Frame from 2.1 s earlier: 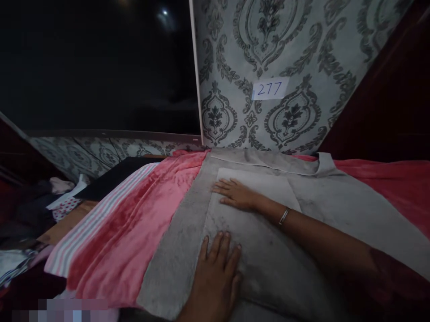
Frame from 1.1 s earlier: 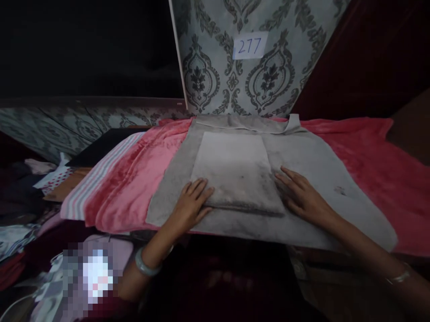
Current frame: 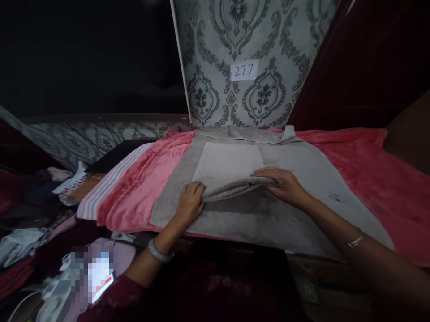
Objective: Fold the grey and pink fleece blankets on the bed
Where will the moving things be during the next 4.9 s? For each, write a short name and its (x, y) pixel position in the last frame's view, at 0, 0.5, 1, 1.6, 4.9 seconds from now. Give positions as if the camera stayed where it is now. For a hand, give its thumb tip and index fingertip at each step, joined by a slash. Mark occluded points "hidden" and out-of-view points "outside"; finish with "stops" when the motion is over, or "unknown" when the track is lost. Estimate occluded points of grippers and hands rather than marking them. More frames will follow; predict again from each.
small folded grey fleece blanket: (230, 173) (245, 124) (232, 185) (232, 188) (325, 182)
left hand: (200, 200)/(206, 187) (195, 82)/(189, 73) (218, 136)/(212, 138) (213, 145)/(214, 142) (320, 117)/(310, 113)
right hand: (256, 183)/(251, 179) (307, 72)/(309, 73) unknown

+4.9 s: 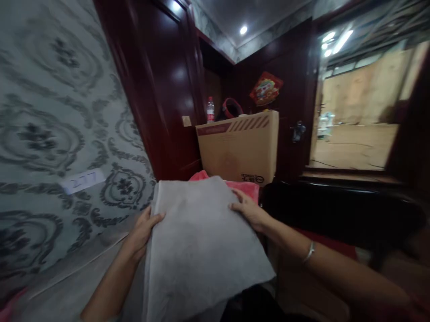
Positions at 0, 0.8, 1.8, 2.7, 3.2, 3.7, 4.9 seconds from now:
small folded grey fleece blanket: (200, 243) (334, 195) (336, 193) (321, 201) hidden hidden hidden
large grey fleece blanket with emblem: (77, 286) (77, 286) (77, 286) (77, 286) (77, 286) (77, 286) (131, 244)
left hand: (166, 214)/(163, 206) (286, 167)/(282, 161) (315, 194)/(311, 173) (193, 264)/(190, 240) outside (51, 321)/(39, 319) (67, 308)/(66, 303)
right hand: (229, 207)/(226, 188) (371, 175)/(361, 171) (348, 196)/(343, 174) unknown

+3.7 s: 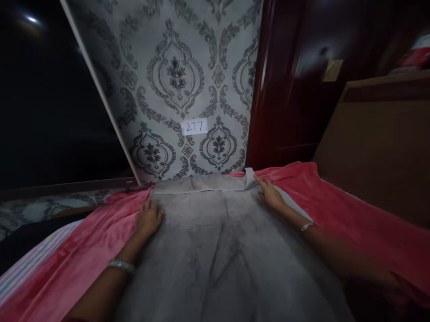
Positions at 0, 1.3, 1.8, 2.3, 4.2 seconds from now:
large grey fleece blanket with emblem: (218, 246) (219, 232) (217, 240) (234, 287) outside
left hand: (162, 210)/(158, 203) (169, 208)/(169, 203) (173, 208)/(177, 205) outside unknown
right hand: (262, 193)/(254, 178) (264, 181)/(263, 179) (246, 191)/(236, 186) outside (235, 279)/(228, 277)

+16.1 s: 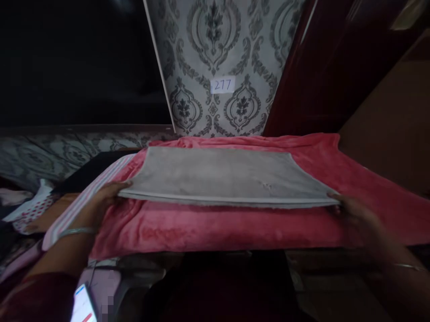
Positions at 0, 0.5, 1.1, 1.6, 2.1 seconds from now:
left hand: (132, 183)/(125, 184) (135, 194)/(128, 198) (150, 196)/(149, 190) (172, 206)/(177, 200) (167, 208)/(174, 205)

